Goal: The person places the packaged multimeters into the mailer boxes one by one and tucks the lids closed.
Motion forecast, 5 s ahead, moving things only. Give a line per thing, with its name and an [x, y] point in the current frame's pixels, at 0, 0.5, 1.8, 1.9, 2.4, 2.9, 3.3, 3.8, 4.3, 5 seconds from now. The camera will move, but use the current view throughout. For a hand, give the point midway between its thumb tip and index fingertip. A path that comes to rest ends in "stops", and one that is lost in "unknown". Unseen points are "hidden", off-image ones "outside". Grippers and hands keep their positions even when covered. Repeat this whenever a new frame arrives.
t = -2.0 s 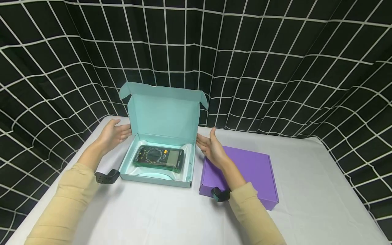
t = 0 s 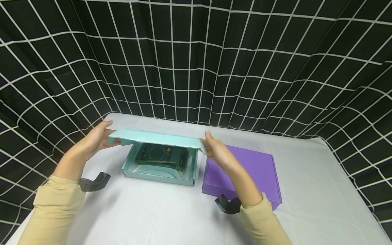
teal mailer box: [159, 153] [160, 155] [160, 159] [159, 159] stops
left hand: [120, 126] [120, 139] [120, 168] [120, 170] [121, 172] [122, 174] [123, 174] [126, 165] [130, 167] [129, 173]
right hand: [206, 136] [204, 150] [197, 176] [197, 177] [194, 184] [194, 186] [194, 186] [193, 173] [194, 176] [192, 179]

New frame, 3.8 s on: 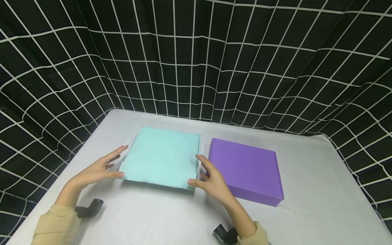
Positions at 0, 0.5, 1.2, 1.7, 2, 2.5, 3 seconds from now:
left hand: [129, 160] [133, 163] [132, 169] stops
right hand: [196, 170] [196, 172] [194, 175] [196, 177] stops

